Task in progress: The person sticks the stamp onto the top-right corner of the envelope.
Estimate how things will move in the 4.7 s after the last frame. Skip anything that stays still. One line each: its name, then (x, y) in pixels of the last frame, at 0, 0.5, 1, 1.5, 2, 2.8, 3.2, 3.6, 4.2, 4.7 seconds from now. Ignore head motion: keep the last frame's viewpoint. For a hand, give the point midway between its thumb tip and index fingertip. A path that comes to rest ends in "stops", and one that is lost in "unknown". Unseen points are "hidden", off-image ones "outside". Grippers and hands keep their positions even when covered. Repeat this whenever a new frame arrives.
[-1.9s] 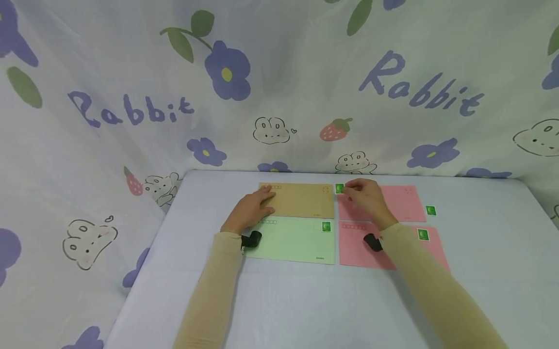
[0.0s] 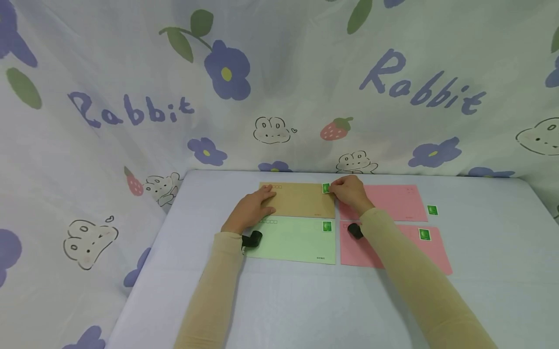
right hand: (322, 189) (322, 190) (323, 190) (323, 189) (324, 189) (323, 187) (321, 186) (319, 185) (319, 185) (330, 179)

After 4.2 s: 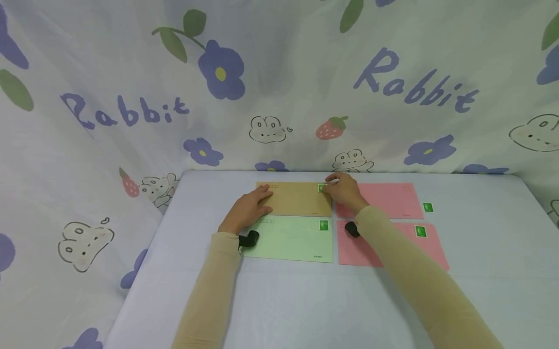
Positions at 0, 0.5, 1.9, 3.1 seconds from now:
left hand: (262, 201) (262, 201) (269, 197) (323, 198)
right hand: (316, 184) (326, 178) (407, 185) (436, 187)

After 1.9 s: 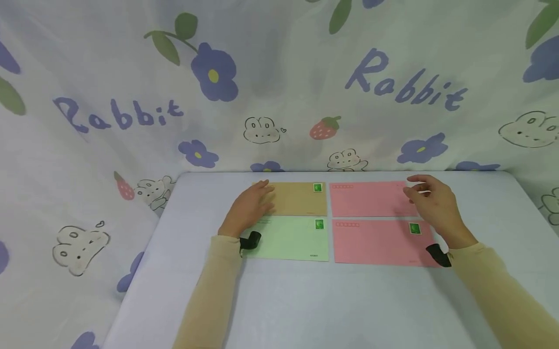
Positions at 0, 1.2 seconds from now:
left hand: (264, 197) (318, 198)
right hand: (400, 183) (429, 185)

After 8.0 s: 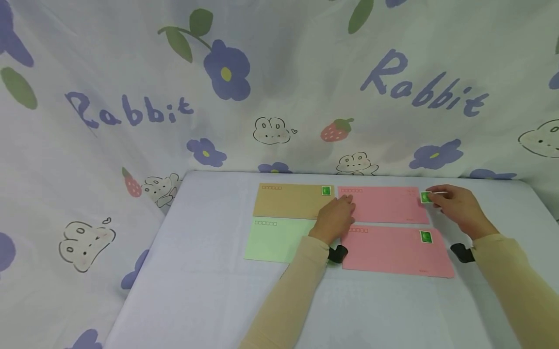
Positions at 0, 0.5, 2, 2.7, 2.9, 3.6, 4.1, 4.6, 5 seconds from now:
green postage stamp: (426, 198) (421, 196) (414, 191) stops
right hand: (422, 192) (417, 190) (409, 186) stops

